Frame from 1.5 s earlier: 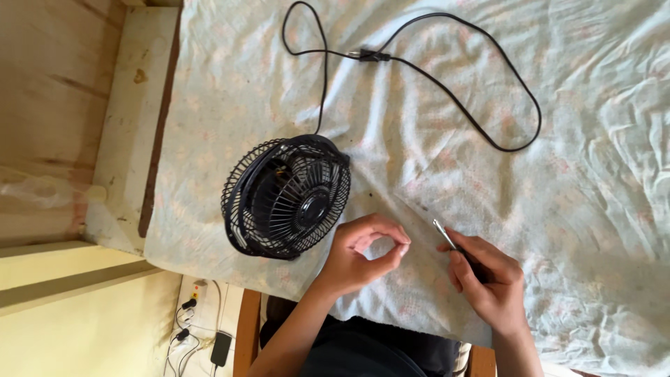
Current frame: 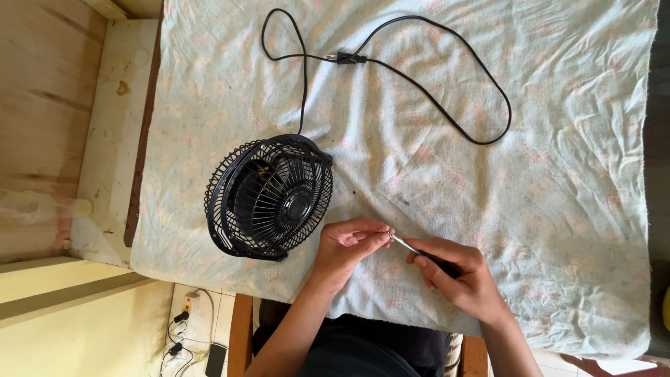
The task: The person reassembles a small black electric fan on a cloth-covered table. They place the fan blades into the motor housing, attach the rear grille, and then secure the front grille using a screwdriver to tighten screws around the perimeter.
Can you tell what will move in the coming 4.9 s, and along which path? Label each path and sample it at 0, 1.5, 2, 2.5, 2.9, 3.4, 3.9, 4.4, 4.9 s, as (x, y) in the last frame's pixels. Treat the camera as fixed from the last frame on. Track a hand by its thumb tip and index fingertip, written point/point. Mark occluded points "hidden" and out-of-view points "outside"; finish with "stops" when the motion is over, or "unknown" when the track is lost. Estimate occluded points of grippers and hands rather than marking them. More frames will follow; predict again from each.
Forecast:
small black electric fan: (269, 197) (269, 197) (269, 197) (281, 209) (274, 211) (269, 210) (245, 208) (228, 210) (245, 207)
black-handled screwdriver: (427, 257) hidden (381, 175) (364, 205) (351, 218) (353, 193) (358, 191) (362, 189) (366, 186)
small silver screw: (390, 235) hidden hidden hidden hidden hidden hidden hidden (334, 157)
left hand: (382, 239)/(385, 228) (358, 254)/(360, 242) (318, 274)/(286, 265) (314, 255)/(205, 238) (306, 252)/(215, 234) (301, 249)/(213, 235) (283, 252)/(203, 241) (277, 253)/(209, 241) (302, 247)/(223, 224)
right hand: (418, 263)/(405, 242) (384, 266)/(365, 239) (378, 163)/(365, 132) (351, 180)/(341, 158) (341, 190)/(333, 167) (344, 194)/(331, 167) (343, 190)/(332, 164) (345, 186)/(335, 159) (347, 180)/(334, 156)

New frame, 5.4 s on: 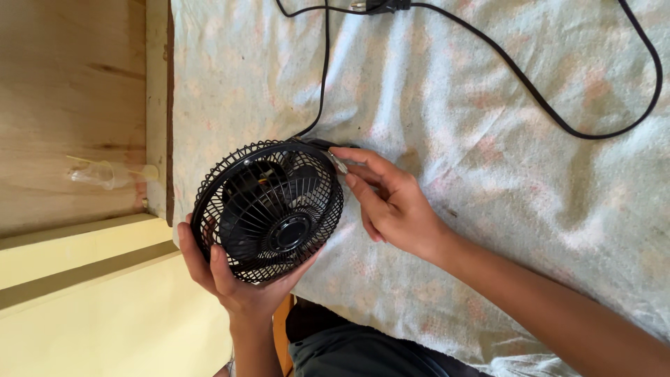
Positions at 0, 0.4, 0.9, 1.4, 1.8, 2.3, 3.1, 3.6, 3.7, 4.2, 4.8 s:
small black electric fan: (268, 212) (270, 214) (278, 212) (273, 212) (272, 210) (264, 210) (276, 210) (283, 199) (282, 203) (277, 205) (282, 200)
black-handled screwdriver: (373, 188) (375, 196) (381, 194) (389, 185) (392, 183) (389, 190) (383, 188) (381, 193) stops
small silver screw: (329, 153) (332, 159) (339, 158) (342, 146) (345, 148) (342, 160) hidden hidden hidden hidden hidden
left hand: (316, 243)/(215, 244) (317, 248)/(214, 249) (320, 244)/(221, 249) (323, 244)/(216, 255) (323, 239)/(206, 253) (321, 241)/(199, 253) (334, 248)/(205, 259) (327, 248)/(212, 258) (325, 250)/(209, 259) (318, 252)/(208, 262) (323, 249)/(216, 264)
right hand: (349, 184)/(333, 152) (348, 188)/(333, 154) (359, 188)/(347, 157) (366, 179)/(349, 147) (369, 178)/(349, 146) (363, 187)/(344, 158) (365, 183)/(349, 153) stops

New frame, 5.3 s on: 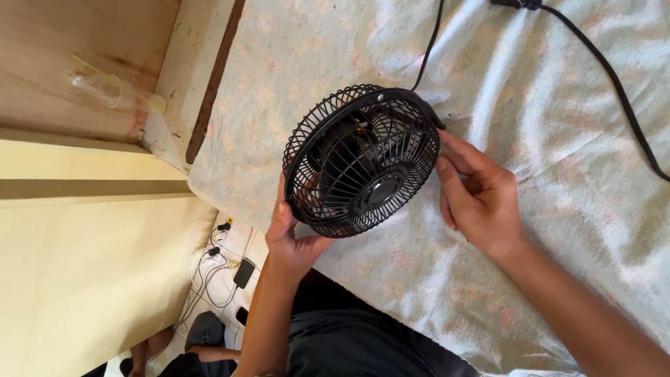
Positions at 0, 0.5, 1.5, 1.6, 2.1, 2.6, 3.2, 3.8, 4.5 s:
small black electric fan: (361, 161) (351, 159) (371, 160) (359, 163) (321, 179) (317, 190) (323, 190) (326, 190) (333, 186)
black-handled screwdriver: (461, 180) (457, 171) (482, 187) (491, 202) hidden hidden (288, 297) (302, 288) (311, 294)
left hand: (345, 225)/(295, 182) (324, 227)/(270, 201) (326, 233)/(278, 207) (321, 235)/(269, 208) (305, 256)/(254, 220) (310, 260)/(268, 228) (312, 261)/(278, 228) (316, 258)/(273, 225) (320, 254)/(280, 221)
right hand: (443, 166)/(437, 132) (439, 161)/(434, 127) (465, 163)/(458, 122) (477, 174)/(472, 135) (322, 310)/(267, 261) (282, 291)/(243, 238) (276, 282)/(280, 264) (323, 307)/(273, 266) (350, 351)/(292, 289)

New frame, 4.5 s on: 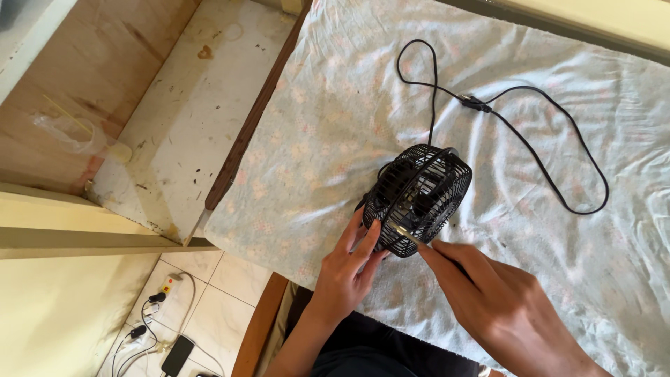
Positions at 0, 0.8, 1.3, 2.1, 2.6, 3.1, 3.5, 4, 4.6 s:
right hand: (462, 286)/(431, 248) (444, 275)/(456, 254) (440, 276)/(445, 247) (437, 270)/(442, 247) (438, 270)/(440, 243) (434, 273)/(440, 245) (442, 276)/(443, 242) (436, 270)/(444, 244) (434, 269)/(438, 241)

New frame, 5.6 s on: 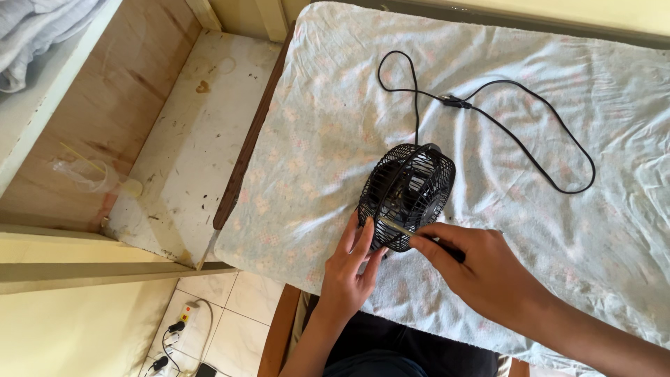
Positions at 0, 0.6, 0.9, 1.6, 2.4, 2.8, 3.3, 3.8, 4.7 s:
black-handled screwdriver: (431, 242) (420, 239) (421, 241) (422, 243) (427, 241) (431, 239) (527, 259) (548, 247) (523, 248)
left hand: (384, 250)/(372, 217) (384, 249)/(372, 218) (383, 249)/(371, 216) (383, 248)/(371, 216) (383, 249)/(370, 216) (383, 250)/(371, 217) (385, 266)/(376, 265) (488, 251)/(486, 241) (486, 254)/(487, 245)
right hand: (417, 246)/(413, 239) (454, 247)/(410, 228) (431, 259)/(425, 230) (424, 258)/(415, 227) (417, 249)/(413, 226) (416, 246)/(411, 227) (514, 254)/(500, 244) (549, 244)/(533, 236) (518, 252)/(516, 242)

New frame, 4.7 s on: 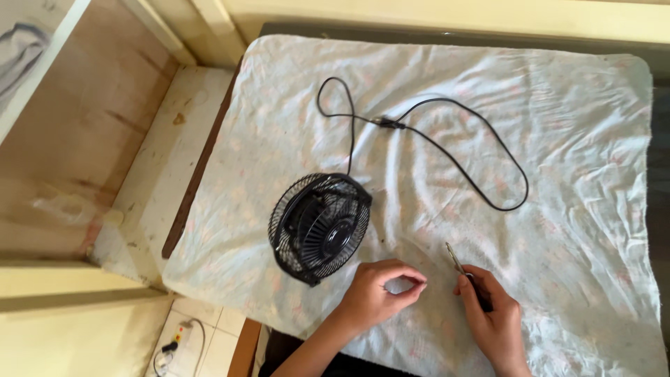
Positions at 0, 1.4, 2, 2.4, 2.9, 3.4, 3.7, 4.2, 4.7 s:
black-handled screwdriver: (470, 279) outside (351, 353) (355, 333) (355, 321) (356, 300) (359, 301) (364, 296) (358, 291)
small silver screw: (425, 283) (332, 332) (333, 301) (334, 286) (331, 279) (333, 266) (331, 265) hidden hidden
left hand: (419, 288)/(420, 278) (325, 334)/(329, 326) (324, 306)/(330, 298) (330, 288)/(336, 279) (331, 288)/(333, 273) (331, 281)/(328, 262) (330, 281)/(327, 263) (330, 282)/(325, 263) (312, 279)/(300, 274)
right hand: (464, 283)/(464, 271) outside/(345, 351) (342, 352)/(335, 316) (343, 325)/(332, 291) (347, 314)/(337, 281) (349, 291)/(339, 263) (350, 286)/(336, 262) (354, 283)/(340, 262) (344, 294)/(345, 276)

